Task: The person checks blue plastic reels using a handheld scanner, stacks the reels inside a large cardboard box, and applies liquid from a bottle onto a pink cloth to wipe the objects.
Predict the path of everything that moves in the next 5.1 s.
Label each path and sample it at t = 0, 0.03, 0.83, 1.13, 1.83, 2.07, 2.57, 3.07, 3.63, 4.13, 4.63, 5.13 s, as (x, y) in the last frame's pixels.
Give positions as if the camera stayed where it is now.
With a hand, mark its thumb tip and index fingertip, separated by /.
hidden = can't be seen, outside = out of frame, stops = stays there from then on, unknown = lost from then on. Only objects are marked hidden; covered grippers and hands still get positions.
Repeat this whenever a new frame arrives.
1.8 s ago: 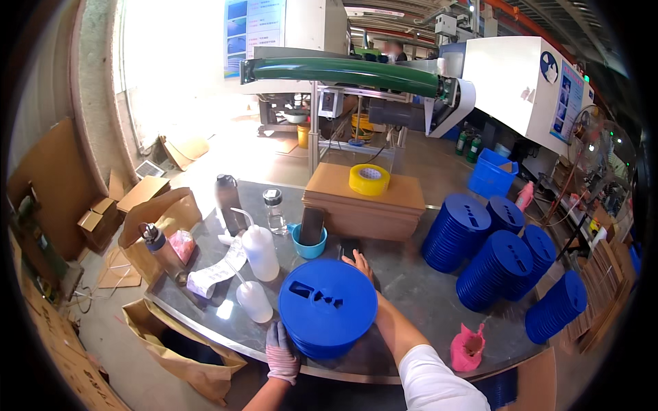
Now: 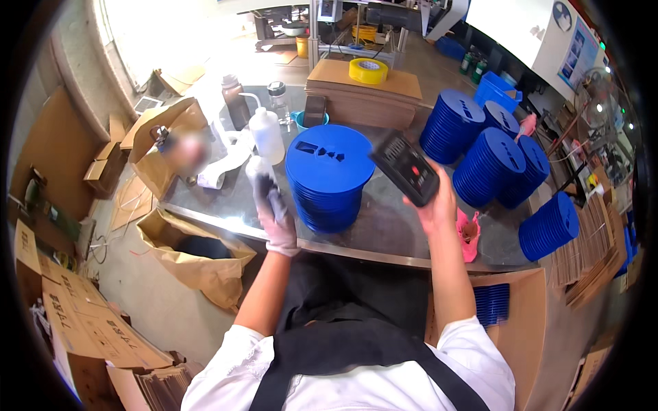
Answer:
black handheld scanner: (405, 169) (391, 158) (331, 147) (328, 143) (328, 145) (338, 137) (383, 165) (360, 139) stops
stack of blue reels: (329, 170) (329, 170) (329, 170) (329, 170) (329, 170) (329, 170) (329, 170) (329, 170) (328, 170) (369, 195) (383, 199) (379, 196)
short stack of blue reels: (328, 218) (328, 218) (328, 218) (328, 218) (328, 218) (328, 218) (328, 218) (328, 218) (325, 219) (360, 243) (363, 223) (363, 223)
left hand: (271, 192)/(260, 176) (269, 184)/(259, 168) (295, 160)/(285, 147) (293, 159)/(284, 147) (292, 159)/(283, 147) (284, 160)/(280, 150) (296, 216)/(280, 205) (295, 220)/(282, 206) (286, 169)/(309, 169) (315, 193)/(339, 188) (319, 153)/(335, 157) (322, 147)/(345, 153)
right hand: (438, 168)/(418, 161) (432, 154)/(410, 149) (344, 166)/(349, 135) (341, 165)/(345, 139) (341, 166)/(343, 141) (356, 153)/(360, 126) (399, 168)/(381, 168) (381, 147)/(372, 155) (370, 176)/(349, 179) (402, 202)/(385, 198) (425, 195)/(393, 180) (410, 186)/(399, 177)

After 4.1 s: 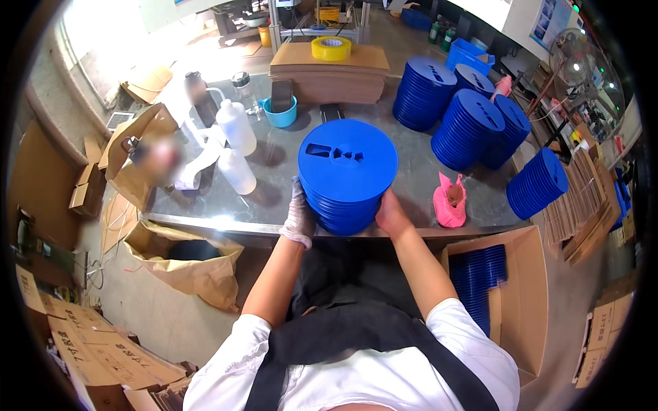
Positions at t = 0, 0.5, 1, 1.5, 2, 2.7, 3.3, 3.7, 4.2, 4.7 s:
stack of blue reels: (347, 171) (355, 170) (353, 168) (528, 258) (501, 319) (499, 305) (499, 296) stops
short stack of blue reels: (345, 221) (346, 199) stops
left hand: (293, 176)/(318, 169) (291, 134)/(308, 137) (292, 128)/(318, 132) (492, 210)/(501, 209) (487, 299)/(495, 312) (487, 287)/(495, 302) (486, 290)/(480, 296) (466, 303)/(465, 302) (461, 311)/(459, 309) (459, 311)/(458, 309)
right hand: (383, 175)/(366, 173) (405, 164)/(370, 153) (388, 156)/(377, 149) (538, 299)/(537, 259) (527, 308)/(519, 313) (514, 283)/(508, 295) (501, 332)/(500, 333) (487, 319)/(487, 322) (507, 333)/(507, 326) (506, 331)/(505, 326)

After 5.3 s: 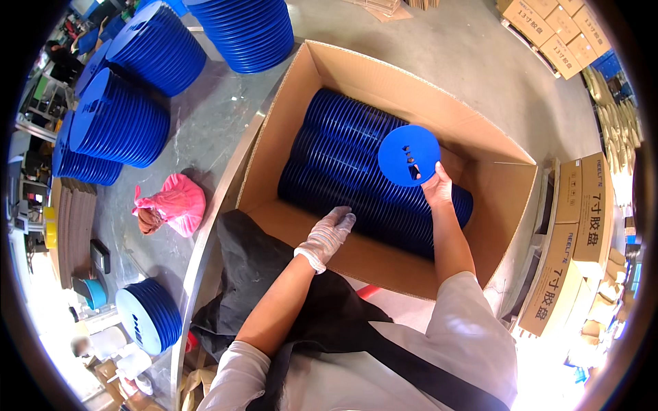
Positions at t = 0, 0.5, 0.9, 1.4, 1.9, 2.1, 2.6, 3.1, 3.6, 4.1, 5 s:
short stack of blue reels: (148, 315) (148, 315) (148, 315) (148, 315) (153, 303) (144, 310) (165, 302) (181, 299) (185, 336) (186, 333) (181, 340)
left hand: (352, 218)/(351, 211) (353, 218)/(352, 211) (347, 210)/(348, 202) (231, 347)/(207, 341) (136, 331)/(145, 308) (140, 337)/(136, 317) (177, 324)/(161, 300) (202, 304)/(173, 291) (199, 291)/(185, 273) (186, 282)/(181, 263) (175, 320)/(180, 288)
right hand: (437, 160)/(428, 154) (430, 144)/(423, 141) (398, 152)/(411, 151) (288, 245)/(281, 222) (160, 279)/(160, 258) (158, 278)/(150, 258) (185, 275)/(168, 241) (198, 282)/(169, 244) (223, 388)/(182, 374) (220, 394)/(206, 389) (244, 388)/(192, 389)

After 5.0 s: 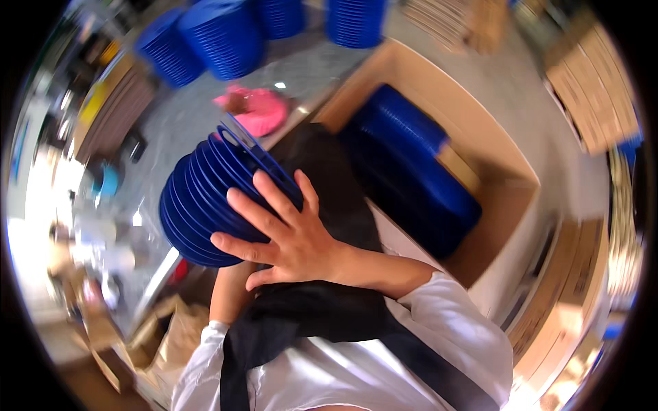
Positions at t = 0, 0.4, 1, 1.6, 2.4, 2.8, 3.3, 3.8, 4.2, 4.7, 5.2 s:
short stack of blue reels: (228, 195) (440, 158) (463, 170) (432, 152) (447, 153) stops
tall stack of blue reels: (224, 36) (224, 36) (224, 36) (224, 36) (224, 36) (224, 36) (224, 36) (225, 37) (227, 49) (231, 73) (238, 80)
pink cloth pad: (254, 109) (254, 109) (254, 109) (254, 109) (254, 109) (260, 106) (301, 47) (287, 51) (290, 82) (295, 113) (245, 194)
left hand: (229, 180)/(248, 156) (413, 162)/(412, 153) (447, 171)/(453, 179) (384, 142)/(393, 151) (294, 188)/(316, 176) (212, 230)/(229, 212) (201, 116)/(204, 107) (215, 79)/(217, 65) (212, 85)/(217, 67) (229, 107)/(234, 89) (245, 213)/(222, 181)
right hand: (256, 282)/(218, 240) (469, 178)/(482, 162) (478, 147)/(478, 153) (447, 142)/(456, 142) (417, 144)/(430, 127) (259, 116)/(274, 82) (281, 66)/(288, 54) (272, 64)/(271, 56) (311, 76)/(299, 65) (322, 99)/(300, 91) (255, 164)/(240, 159)

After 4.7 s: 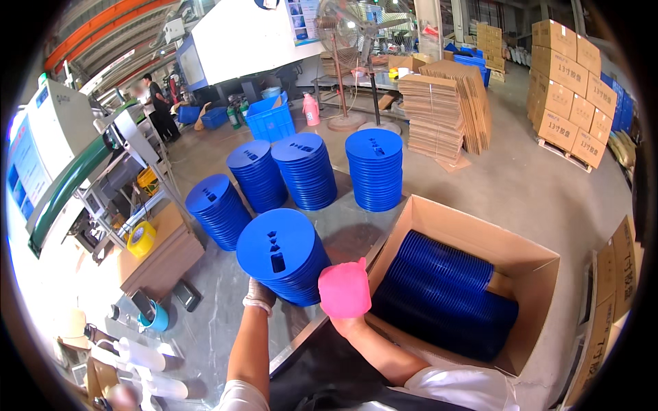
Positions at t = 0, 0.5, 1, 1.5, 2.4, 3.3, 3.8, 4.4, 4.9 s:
pink cloth pad: (344, 290) (310, 355) outside outside outside outside outside stops
small white squeeze bottle: (167, 387) (167, 387) (167, 387) (185, 403) outside outside outside outside outside
left hand: (275, 276)/(277, 259) (305, 367)/(282, 343) outside/(238, 408) outside outside outside outside outside outside
right hand: (363, 272)/(343, 268) (314, 331)/(298, 326) (232, 405)/(235, 401) (199, 410)/(177, 388) outside outside outside outside outside

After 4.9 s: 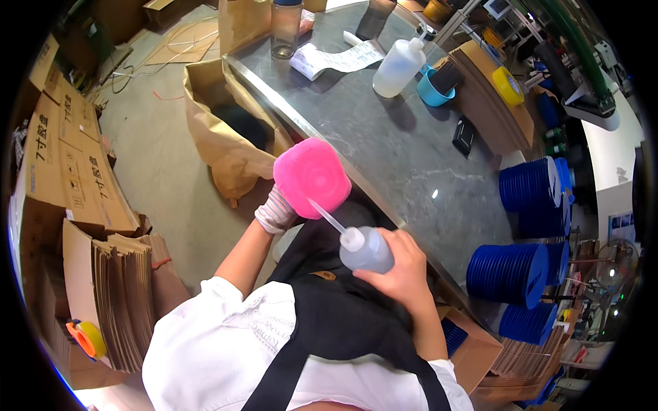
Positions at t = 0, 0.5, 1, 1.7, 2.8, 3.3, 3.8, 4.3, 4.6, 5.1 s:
pink cloth pad: (311, 178) (312, 178) (294, 181) (441, 280) (550, 284) (552, 290) (560, 286) (551, 286) stops
small white squeeze bottle: (366, 251) (379, 241) (381, 108) (388, 106) stops
left hand: (317, 185)/(321, 161) (308, 176)/(325, 166) (313, 191)/(312, 170) (438, 282)/(466, 268) (523, 285)/(511, 255) (524, 290)/(508, 256) (525, 277)/(506, 244) (496, 271)/(493, 253) (364, 117)/(375, 116) (304, 85)/(306, 83)
right hand: (358, 272)/(379, 234) (366, 260)/(388, 221) (364, 107)/(392, 99) (444, 290)/(437, 264) (552, 286)/(548, 269) (557, 289)/(553, 275) (550, 279)/(564, 278) (560, 312)/(577, 321) (426, 203)/(453, 166) (342, 41)/(377, 36)

